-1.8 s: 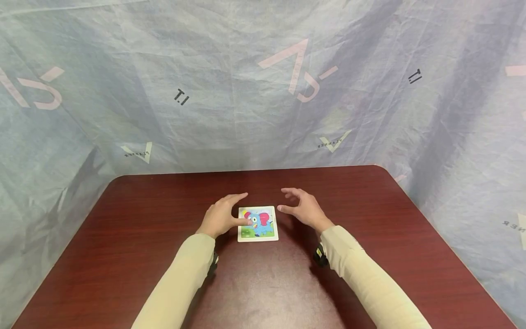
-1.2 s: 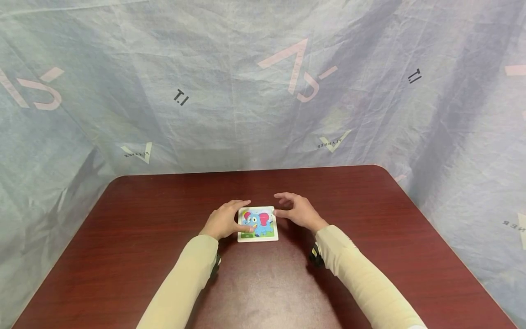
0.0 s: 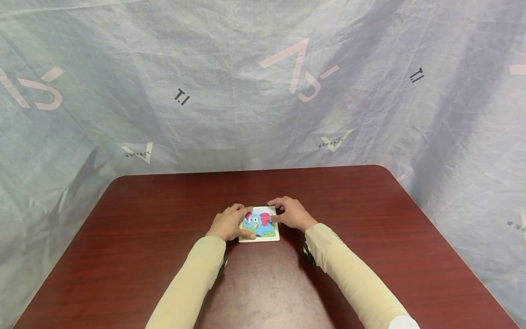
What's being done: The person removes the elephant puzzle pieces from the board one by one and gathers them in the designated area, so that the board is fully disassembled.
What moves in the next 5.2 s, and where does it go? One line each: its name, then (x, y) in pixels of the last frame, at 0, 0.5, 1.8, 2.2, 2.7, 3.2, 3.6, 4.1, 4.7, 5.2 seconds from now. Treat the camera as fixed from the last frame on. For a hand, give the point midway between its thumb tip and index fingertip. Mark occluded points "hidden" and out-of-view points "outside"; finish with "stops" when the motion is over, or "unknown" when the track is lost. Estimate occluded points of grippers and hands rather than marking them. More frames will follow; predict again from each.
pink and white corner puzzle piece: (268, 214) (268, 214) (268, 214) (268, 213) (269, 213) (273, 208) (281, 207) (293, 206) (299, 207) (300, 208)
right hand: (271, 213) (270, 214) (274, 214) (274, 214) (275, 214) (279, 210) (287, 208) (299, 206) (304, 208) (306, 209)

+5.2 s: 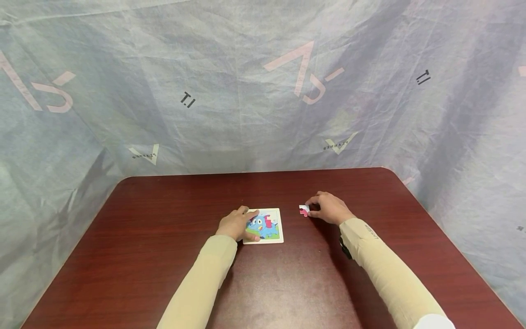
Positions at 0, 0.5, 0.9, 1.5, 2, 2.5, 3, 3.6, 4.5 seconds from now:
right hand: (310, 211) (307, 208) (302, 208) (288, 216) (281, 222) stops

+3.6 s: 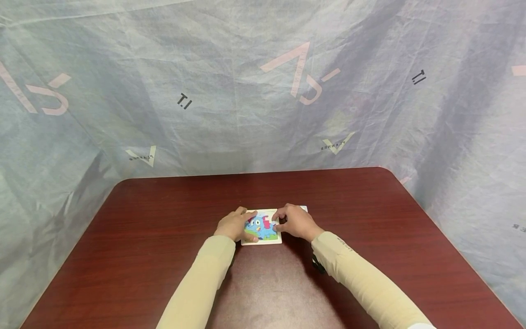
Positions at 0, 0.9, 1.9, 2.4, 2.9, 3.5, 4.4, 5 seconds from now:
pink and blue edge puzzle piece: (270, 225) (270, 224) (271, 223) (271, 221) (271, 221) (277, 216) (298, 210) (315, 208)
right hand: (276, 226) (276, 226) (278, 226) (276, 224) (277, 225) (284, 217) (305, 211) (322, 209)

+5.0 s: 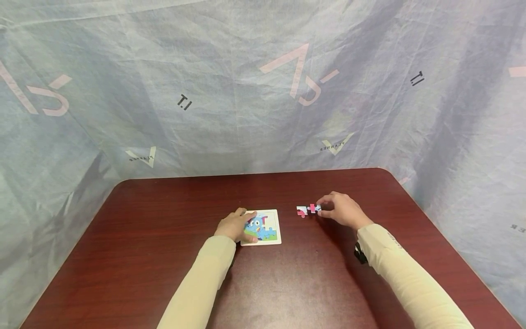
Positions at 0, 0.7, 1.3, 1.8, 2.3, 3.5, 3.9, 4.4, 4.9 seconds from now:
right hand: (321, 210) (327, 212) (325, 212) (319, 210) (308, 212) (282, 229) (278, 231) stops

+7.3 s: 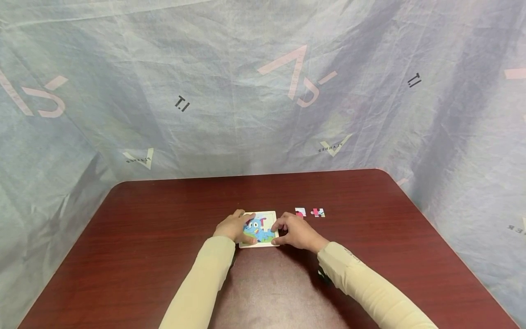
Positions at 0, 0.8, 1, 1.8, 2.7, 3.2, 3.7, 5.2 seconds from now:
blue and green corner puzzle piece: (269, 236) (269, 235) (269, 235) (272, 233) (291, 221) (306, 215) (322, 212) (335, 211)
right hand: (275, 239) (274, 238) (274, 237) (277, 234) (295, 224) (311, 219) (326, 214) (339, 214)

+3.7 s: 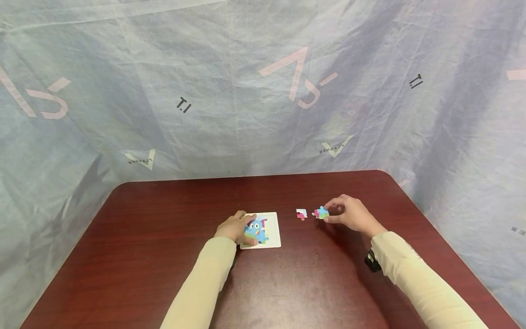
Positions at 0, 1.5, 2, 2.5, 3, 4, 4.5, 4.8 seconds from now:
blue and green corner puzzle piece: (323, 213) (336, 213) stops
right hand: (328, 215) (340, 216) (338, 210) (327, 210) (312, 211) (281, 216) (270, 220) (268, 223)

